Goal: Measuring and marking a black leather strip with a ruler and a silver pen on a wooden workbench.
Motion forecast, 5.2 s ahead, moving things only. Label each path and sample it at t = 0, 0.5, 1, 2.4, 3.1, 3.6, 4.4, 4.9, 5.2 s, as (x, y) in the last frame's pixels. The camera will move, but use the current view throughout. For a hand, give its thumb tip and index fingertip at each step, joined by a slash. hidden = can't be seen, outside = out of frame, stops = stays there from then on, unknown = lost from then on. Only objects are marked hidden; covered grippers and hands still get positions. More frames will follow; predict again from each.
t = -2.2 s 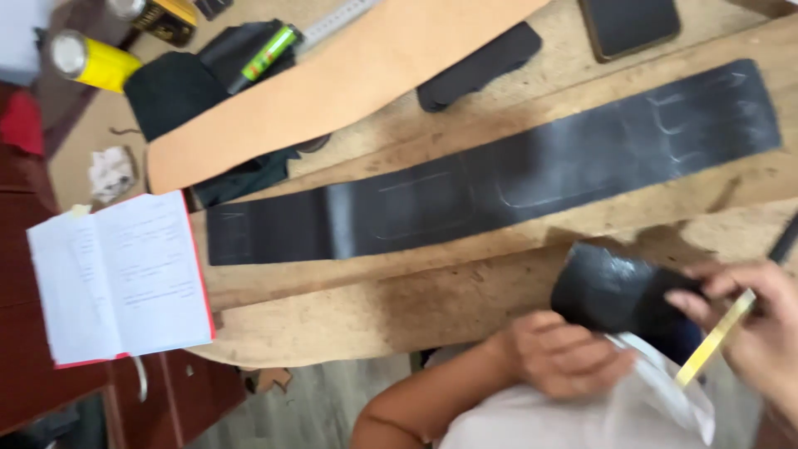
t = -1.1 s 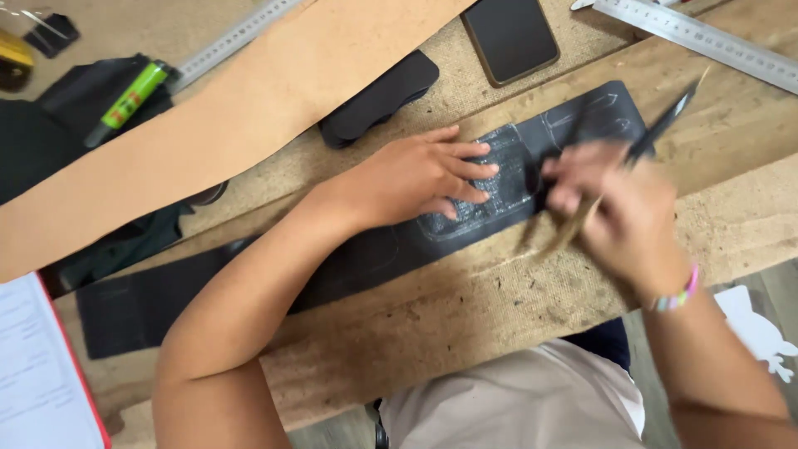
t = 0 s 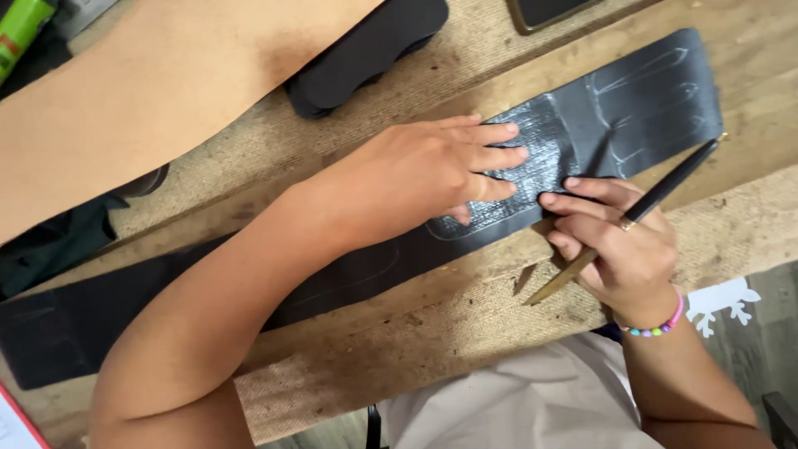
small black leather pocket piece: (517, 175) (529, 163) (531, 162) (520, 180) (521, 177) (521, 176) (520, 171) stops
gold and black pen: (623, 224) (621, 225) (620, 224) (763, 105) (761, 114) (729, 117) (716, 109) (723, 112) (717, 120)
left hand: (456, 213)/(509, 191) (503, 195)/(543, 182) (498, 194)/(551, 175) (504, 194)/(555, 184) (501, 191)/(552, 182) (511, 212)/(554, 183) (512, 210)/(563, 177) stops
right hand: (557, 240)/(555, 230) (558, 238)/(557, 227) (559, 234)/(560, 225) (698, 87)/(644, 77) (703, 107)/(651, 86) (683, 110)/(629, 97) (694, 105)/(644, 95) (692, 107)/(640, 97) (659, 102)/(613, 97)

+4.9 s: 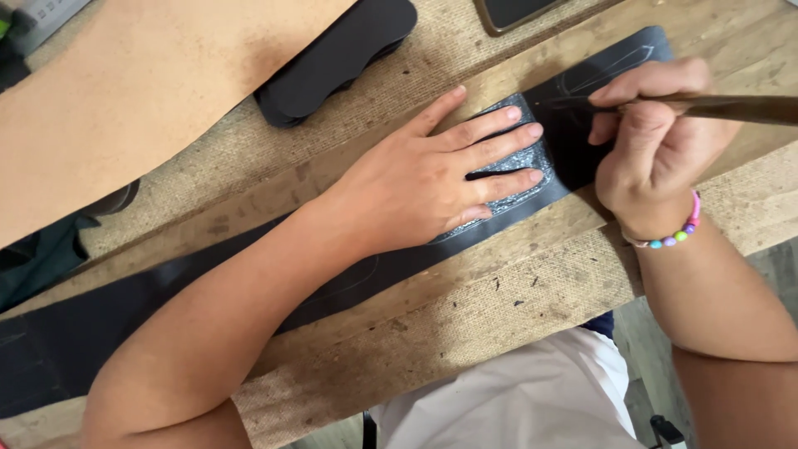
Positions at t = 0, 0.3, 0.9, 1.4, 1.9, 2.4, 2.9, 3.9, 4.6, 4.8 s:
gold and black pen: (686, 106) (680, 114) (676, 123) (686, 136) (690, 163) (678, 178) (666, 196) (665, 171) (628, 211) (633, 200)
right hand: (655, 103)/(607, 93) (623, 98)/(581, 94) (606, 117)/(567, 101) (628, 130)/(581, 132) (632, 154)/(586, 159) (634, 177)/(586, 171) (623, 190)/(583, 188) (637, 168)/(596, 178) (574, 201)/(547, 208) (593, 200)/(565, 202)

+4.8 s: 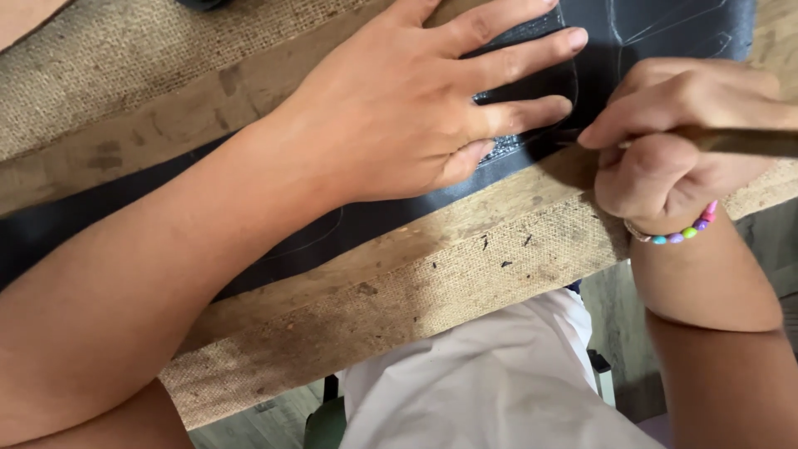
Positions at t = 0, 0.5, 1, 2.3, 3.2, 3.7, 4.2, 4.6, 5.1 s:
small black leather pocket piece: (504, 94) (503, 92) (503, 94) (521, 89) (460, 28) outside (116, 16) stops
gold and black pen: (711, 140) (714, 108) (669, 146) (492, 251) outside outside outside stops
left hand: (493, 145)/(564, 107) (491, 145)/(562, 107) (497, 147)/(557, 111) (497, 153)/(560, 116) (438, 96)/outside outside (306, 288)/(299, 267) (486, 345)/(496, 323) (470, 312)/(474, 302)
right hand: (665, 136)/(599, 142) (705, 103)/(631, 121) (639, 85)/(570, 137) (509, 170)/(493, 214) outside outside outside outside outside

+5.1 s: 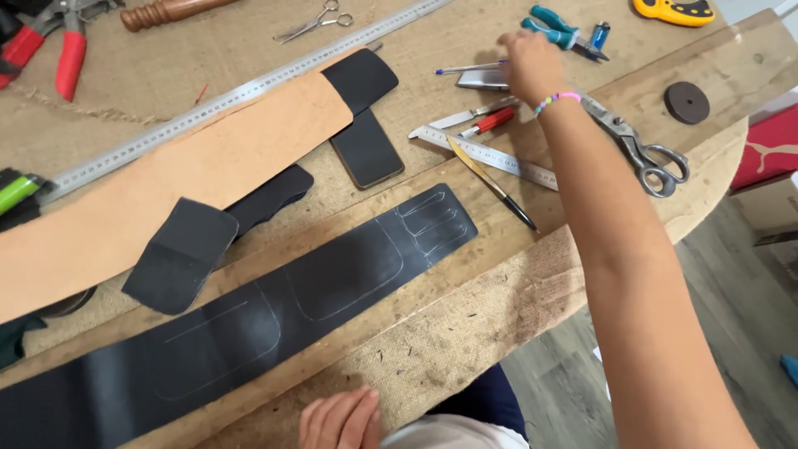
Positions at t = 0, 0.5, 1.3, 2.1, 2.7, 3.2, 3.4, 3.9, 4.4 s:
green marker: (15, 195) (15, 195) (15, 195) (54, 176) (447, 378) (440, 259) stops
black marker cap: outside outside outside (191, 349) (388, 428) (347, 393) (343, 386) stops
left hand: (374, 405)/(376, 396) (360, 403)/(376, 387) (363, 394)/(374, 394) (317, 435)/(301, 422) (409, 442)/(389, 442) (339, 398)/(348, 382) (341, 393)/(351, 378) (346, 389)/(352, 379) (347, 391)/(353, 380)
right hand: (520, 63)/(498, 47) (547, 62)/(556, 56) (256, 119)/(246, 69) (111, 165)/(87, 144) (393, 408)/(404, 415) (428, 252)/(437, 257) (426, 253)/(437, 257) stops

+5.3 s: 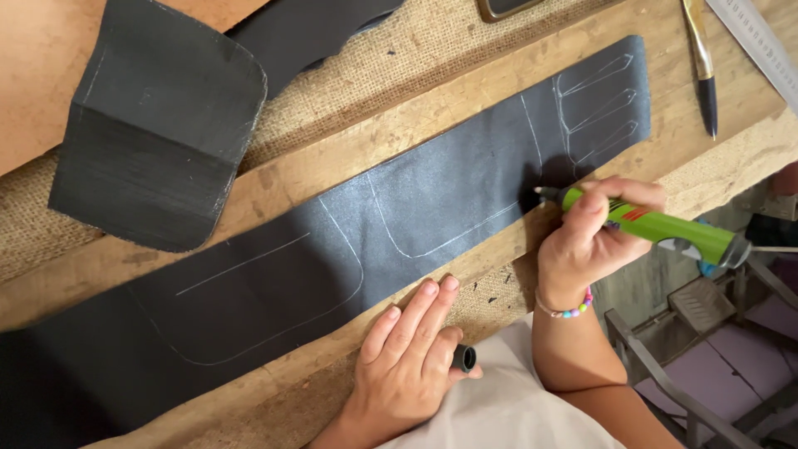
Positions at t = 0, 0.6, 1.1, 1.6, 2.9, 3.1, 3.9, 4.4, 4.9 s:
green marker: (648, 224) (620, 243) (613, 249) (606, 253) (575, 268) (562, 275) (583, 260) stops
right hand: (603, 190)/(592, 195) (569, 217)/(573, 214) (558, 224)/(566, 219) (552, 229)/(564, 223) (516, 247)/(529, 231) (504, 251)/(518, 238) (530, 237)/(545, 232) stops

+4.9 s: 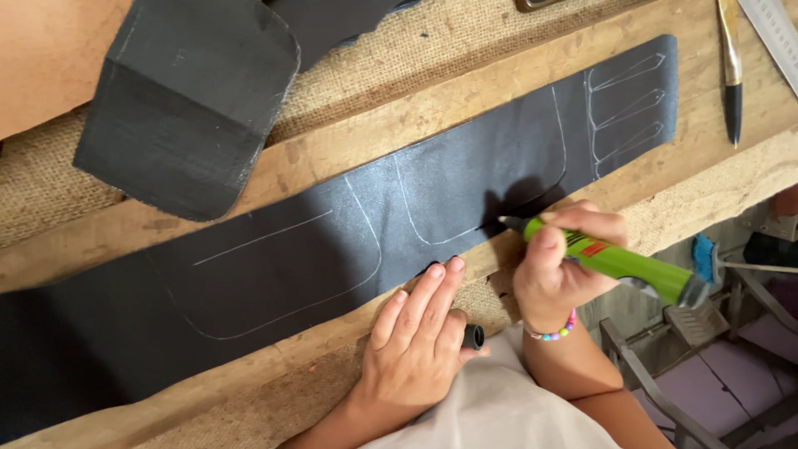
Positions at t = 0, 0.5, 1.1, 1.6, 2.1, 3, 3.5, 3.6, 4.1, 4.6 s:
green marker: (606, 258) (637, 244) (669, 225) (593, 268) (588, 265) (583, 267) (625, 383) (598, 393) outside outside
black marker cap: (473, 337) (472, 336) (471, 336) (472, 335) (473, 337) (473, 335) (471, 359) (474, 364) outside hidden
left hand: (488, 358)/(454, 324) (490, 358)/(454, 324) (492, 360)/(452, 326) (489, 361)/(453, 327) (491, 358)/(450, 328) (493, 355)/(450, 327) (475, 386)/(469, 325) (480, 373)/(472, 333) outside/(515, 446) (465, 447)/(470, 400)
right hand: (551, 234)/(564, 225) (590, 206)/(587, 211) (626, 180)/(618, 190) (536, 243)/(548, 236) (528, 240)/(540, 231) (521, 243)/(533, 235) (549, 394)/(556, 362) (529, 400)/(537, 369) outside outside

